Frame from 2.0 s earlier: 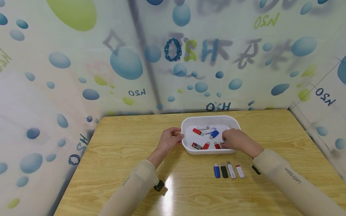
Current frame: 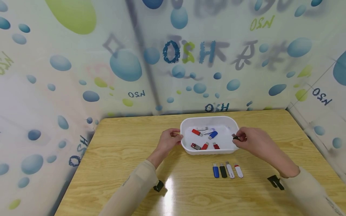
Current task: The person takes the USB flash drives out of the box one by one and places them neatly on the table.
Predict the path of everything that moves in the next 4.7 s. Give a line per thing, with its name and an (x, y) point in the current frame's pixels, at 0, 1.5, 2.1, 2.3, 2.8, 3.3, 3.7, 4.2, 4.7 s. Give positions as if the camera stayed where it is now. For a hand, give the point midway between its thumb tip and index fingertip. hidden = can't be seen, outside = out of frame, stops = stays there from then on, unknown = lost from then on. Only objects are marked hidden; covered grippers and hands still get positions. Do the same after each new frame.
black USB flash drive: (238, 138) (253, 161) (248, 168) stops
right hand: (233, 141) (249, 161) (245, 168) (244, 168) (244, 169) (246, 169) (245, 170) (247, 155) (241, 138)

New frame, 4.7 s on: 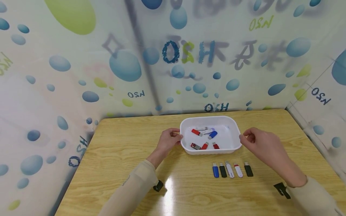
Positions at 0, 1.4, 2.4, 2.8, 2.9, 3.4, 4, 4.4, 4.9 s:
dark red USB flash drive: (216, 146) (216, 146) hidden hidden hidden (218, 145) (221, 139) (227, 140) (238, 141)
right hand: (240, 138) (212, 141) (212, 145) (212, 145) (212, 145) (213, 143) (217, 138) (223, 138) (234, 139)

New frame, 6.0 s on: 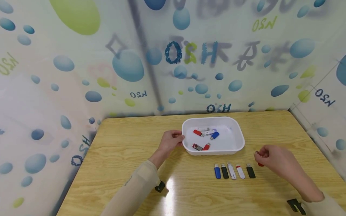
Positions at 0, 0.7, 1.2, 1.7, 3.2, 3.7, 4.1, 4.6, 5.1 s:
dark red USB flash drive: (259, 160) (262, 170) stops
right hand: (254, 158) (258, 167) (259, 169) (258, 170) (245, 145) (217, 141) (201, 141) (193, 144) (192, 146)

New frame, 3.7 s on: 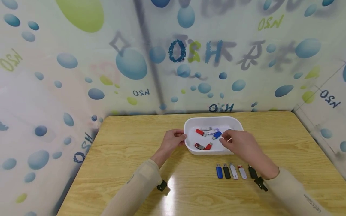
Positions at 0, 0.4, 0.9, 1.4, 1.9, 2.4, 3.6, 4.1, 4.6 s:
red and silver swivel USB drive: (200, 146) (200, 146) hidden hidden hidden hidden (212, 136) (226, 135) (240, 136)
right hand: (219, 141) (203, 141) (196, 144) (194, 146) (194, 145) (195, 145) (210, 140) (223, 139) (236, 141)

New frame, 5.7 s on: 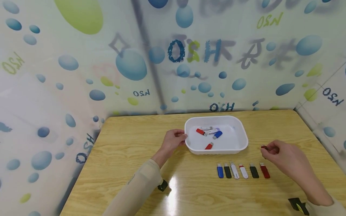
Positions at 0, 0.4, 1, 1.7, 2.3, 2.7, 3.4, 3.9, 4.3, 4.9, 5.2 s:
red and silver swivel USB drive: (265, 148) (274, 154) (276, 164) (274, 168) (272, 167) (273, 168) (274, 171) stops
right hand: (260, 151) (270, 157) (272, 166) (270, 170) (270, 170) (269, 170) (261, 147) (240, 135) (227, 131) (215, 135) (213, 136)

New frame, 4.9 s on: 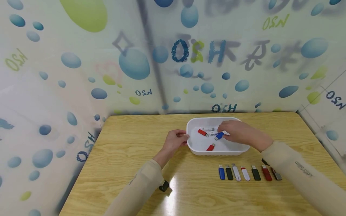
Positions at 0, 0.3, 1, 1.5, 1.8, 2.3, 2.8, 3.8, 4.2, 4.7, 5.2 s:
blue USB flash drive: (219, 136) (219, 136) (219, 137) (219, 137) (219, 137) (219, 137) (224, 135) (245, 134) (261, 138) (277, 146) (287, 157)
right hand: (218, 136) (216, 137) (215, 138) (215, 139) (215, 140) (215, 140) (219, 137) (241, 136) (256, 140) (272, 149) (282, 160)

